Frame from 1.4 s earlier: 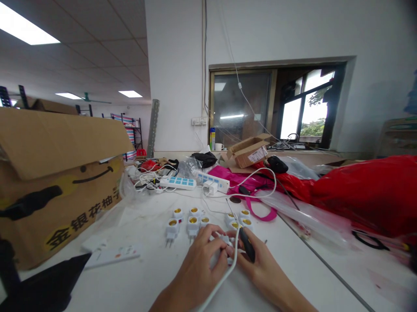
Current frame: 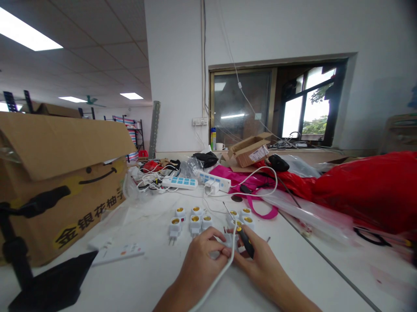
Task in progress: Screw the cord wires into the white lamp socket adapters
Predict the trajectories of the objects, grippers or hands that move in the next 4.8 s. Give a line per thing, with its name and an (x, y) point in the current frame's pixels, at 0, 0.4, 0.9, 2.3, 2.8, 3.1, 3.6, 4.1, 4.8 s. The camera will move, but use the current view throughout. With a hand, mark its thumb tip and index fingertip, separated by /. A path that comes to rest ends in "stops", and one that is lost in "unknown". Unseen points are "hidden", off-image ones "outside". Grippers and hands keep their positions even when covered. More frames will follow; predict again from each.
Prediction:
white lamp socket adapter: (231, 245) (230, 243) (230, 243) (230, 256) (231, 245) (232, 239) (228, 216) (228, 221) (227, 226)
black and yellow screwdriver: (246, 242) (245, 242) (246, 242) (249, 247) (254, 240) (258, 235) (250, 216) (250, 230) (243, 243)
left hand: (224, 253)/(232, 259) (229, 249)/(235, 254) (230, 250)/(235, 254) (237, 251)/(232, 254) (206, 221)/(192, 202) (226, 241)/(213, 210) (222, 211)/(223, 204) (235, 225)/(236, 221) (230, 236)/(224, 229)
right hand: (228, 248)/(231, 239) (229, 245)/(234, 243) (230, 243)/(232, 242) (229, 242)/(232, 255) unknown

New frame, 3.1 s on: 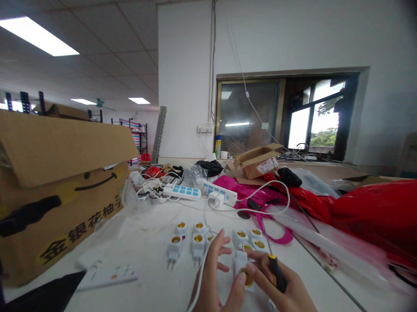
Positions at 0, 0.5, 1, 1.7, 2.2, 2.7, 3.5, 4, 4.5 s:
white lamp socket adapter: (244, 274) (237, 241) (238, 249) (238, 256) (237, 255) (246, 241) (253, 246) (246, 272) (245, 286)
black and yellow screwdriver: (276, 272) (265, 245) (265, 264) (257, 282) (257, 284) (276, 267) (285, 252) (266, 257) (258, 266)
left hand: (236, 275)/(220, 234) (231, 235)/(230, 224) (248, 257)/(248, 249) (242, 271)/(233, 260) (238, 266)/(229, 259) (241, 269)/(243, 256) unknown
right hand: (248, 264)/(269, 284) (240, 236)/(254, 250) (238, 255)/(253, 265) (241, 267)/(250, 282) (248, 270)/(250, 284) (251, 250)/(265, 267) (258, 240)/(275, 259) (243, 251)/(243, 256) (238, 261)/(243, 273)

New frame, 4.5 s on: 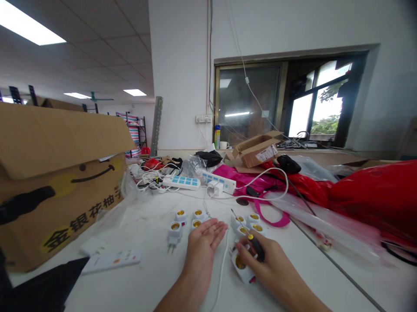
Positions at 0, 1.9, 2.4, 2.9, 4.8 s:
black and yellow screwdriver: (256, 247) (258, 241) (262, 246) (273, 236) (287, 243)
left hand: (217, 229)/(218, 221) (233, 235)/(236, 249) (230, 233)/(230, 237) unknown
right hand: (237, 243)/(242, 254) (250, 236)/(252, 254) (252, 233)/(255, 249) (258, 225)/(260, 239) (262, 228)/(271, 249)

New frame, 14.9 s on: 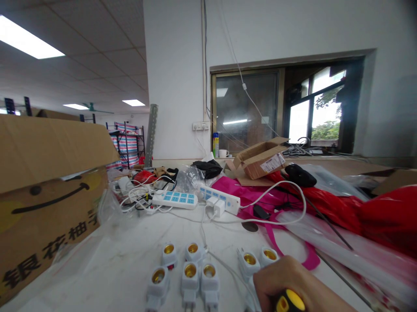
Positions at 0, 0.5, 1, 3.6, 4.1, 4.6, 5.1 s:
black and yellow screwdriver: hidden hidden (272, 311) outside outside outside outside

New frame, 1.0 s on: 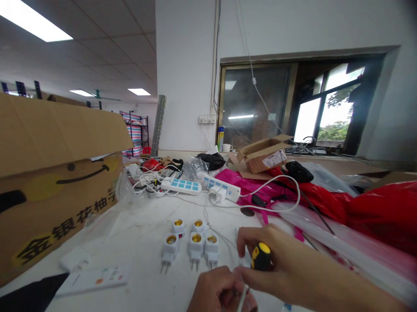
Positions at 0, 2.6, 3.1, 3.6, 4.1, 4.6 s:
white lamp socket adapter: hidden hidden hidden (247, 299) outside outside
black and yellow screwdriver: (261, 257) (262, 283) (258, 280) (255, 277) (253, 281) (259, 281)
right hand: (248, 271)/(246, 261) (264, 298)/(262, 293) (268, 296)/(266, 296) (262, 292)/(259, 285) (267, 287)/(257, 286) outside/(252, 278)

